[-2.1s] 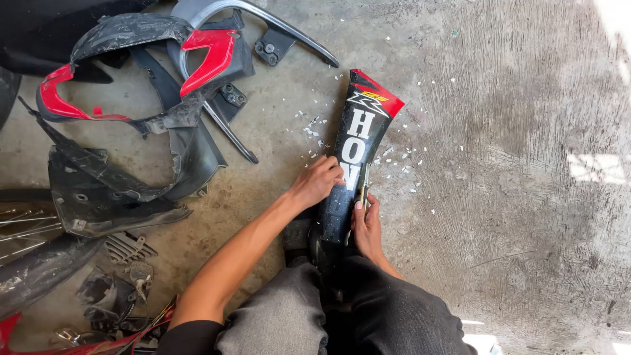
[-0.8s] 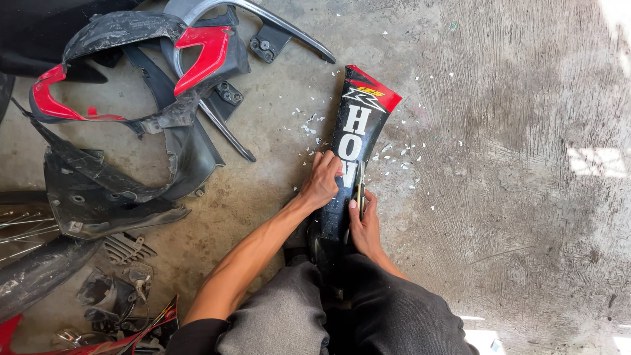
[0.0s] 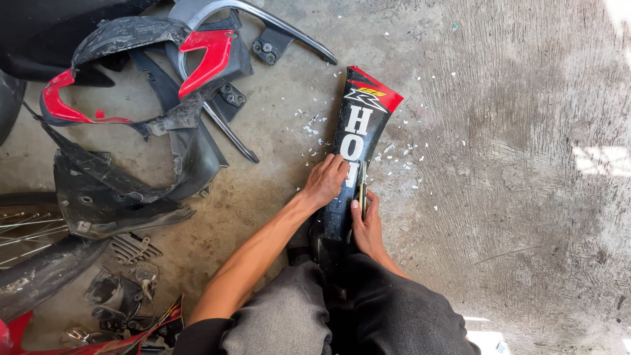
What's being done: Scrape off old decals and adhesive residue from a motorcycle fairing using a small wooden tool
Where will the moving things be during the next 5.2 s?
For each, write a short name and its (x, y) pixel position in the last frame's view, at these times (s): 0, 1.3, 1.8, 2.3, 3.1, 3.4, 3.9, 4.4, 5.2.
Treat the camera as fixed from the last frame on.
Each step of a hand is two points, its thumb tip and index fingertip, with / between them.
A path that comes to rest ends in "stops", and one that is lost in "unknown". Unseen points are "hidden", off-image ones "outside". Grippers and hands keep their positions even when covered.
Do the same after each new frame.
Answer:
left hand: (348, 169)/(341, 172) (349, 170)/(342, 171) (348, 166)/(340, 169) (348, 163)/(341, 168) (357, 171)/(351, 162) (350, 149)/(350, 152) (353, 173)/(346, 166) (354, 165)/(348, 161) (348, 138)/(346, 138)

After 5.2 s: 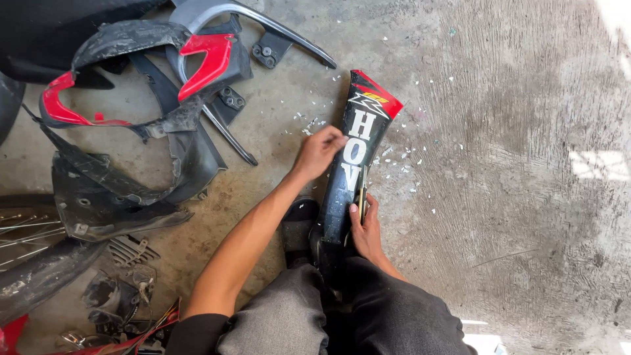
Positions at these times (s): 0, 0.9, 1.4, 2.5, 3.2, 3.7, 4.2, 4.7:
pale yellow utility knife: (363, 195) (336, 169) (333, 158) (336, 158) (369, 165) (350, 186) stops
left hand: (345, 141)/(343, 141) (338, 193)/(329, 178) (337, 190)/(328, 176) (338, 189)/(329, 177) (337, 187)/(328, 174) (347, 177)/(334, 147) (348, 171)/(339, 155) (348, 169)/(341, 157)
right hand: (353, 207)/(364, 196) (343, 180)/(344, 170) (342, 177)/(348, 170) (343, 175)/(349, 171) (365, 172)/(367, 169) (351, 195)/(349, 182) stops

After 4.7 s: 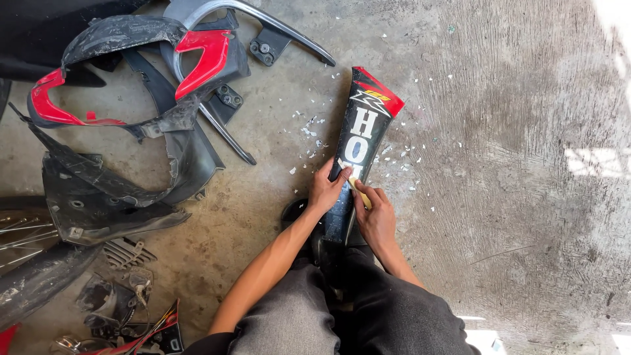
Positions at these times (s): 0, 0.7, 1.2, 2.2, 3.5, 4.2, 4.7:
pale yellow utility knife: (359, 188) (355, 191) (352, 185) (315, 172) (319, 176) (318, 180) (328, 181)
left hand: (352, 170)/(344, 157) (351, 169)/(344, 156) (345, 168)/(342, 155) (333, 183)/(322, 178) (343, 196)/(326, 186) (343, 195)/(326, 186) (349, 196)/(334, 193)
right hand: (353, 194)/(353, 186) (347, 194)/(351, 187) (348, 195)/(351, 189) (344, 171)/(348, 172) (353, 162)/(353, 163) (350, 157)/(345, 163) (348, 170)/(354, 169)

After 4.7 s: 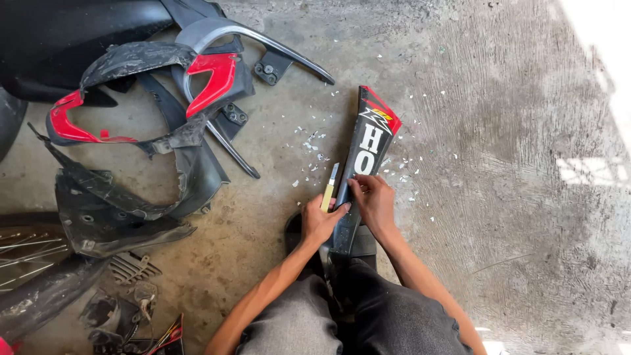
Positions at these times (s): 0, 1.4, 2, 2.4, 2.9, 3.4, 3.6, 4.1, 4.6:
right hand: (348, 182)/(354, 180) (356, 174)/(359, 179) (357, 179)/(360, 181) (355, 179)/(358, 184) (355, 179)/(355, 185) (355, 179)/(357, 183) (356, 178)/(356, 184) (366, 181)/(365, 184) (352, 175)/(353, 183)

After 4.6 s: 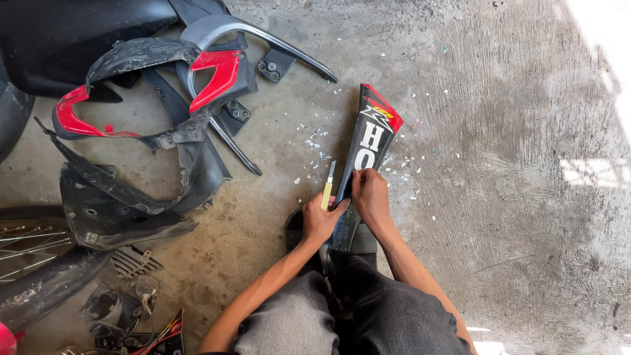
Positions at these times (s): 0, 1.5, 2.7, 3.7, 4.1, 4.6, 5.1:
right hand: (353, 173)/(354, 180) (356, 175)/(358, 181) (356, 173)/(356, 184) (375, 176)/(369, 179) (353, 176)/(353, 176) (345, 177)/(352, 174) (348, 175)/(355, 173)

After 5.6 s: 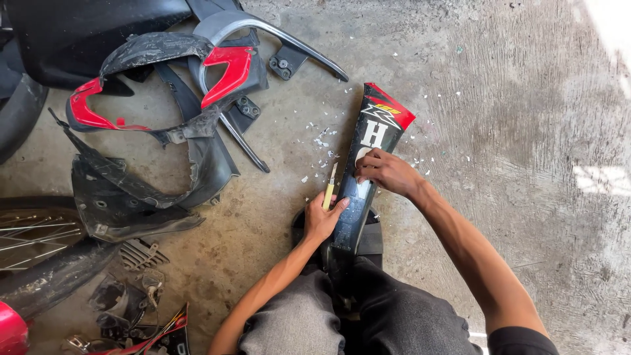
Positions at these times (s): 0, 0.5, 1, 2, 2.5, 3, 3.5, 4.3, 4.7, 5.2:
pale yellow utility knife: (329, 190) (330, 191) (331, 191) (331, 183) (349, 168) (346, 169) (345, 168) (343, 169) (338, 170) (334, 170)
left hand: (349, 202)/(337, 202) (351, 202)/(338, 201) (350, 202)/(338, 202) (350, 195)/(338, 194) (358, 173)/(348, 182) (353, 174)/(346, 184) (352, 173)/(344, 184) (350, 172)/(340, 186) (345, 173)/(335, 187) (347, 177)/(342, 178)
right hand: (357, 178)/(357, 175) (351, 173)/(359, 173) (352, 176)/(362, 172) (364, 176)/(367, 173) (368, 170)/(369, 179) (368, 171)/(368, 181) (369, 178)/(366, 187) (368, 190)/(367, 199) (365, 214)/(363, 226) (410, 202)/(410, 203)

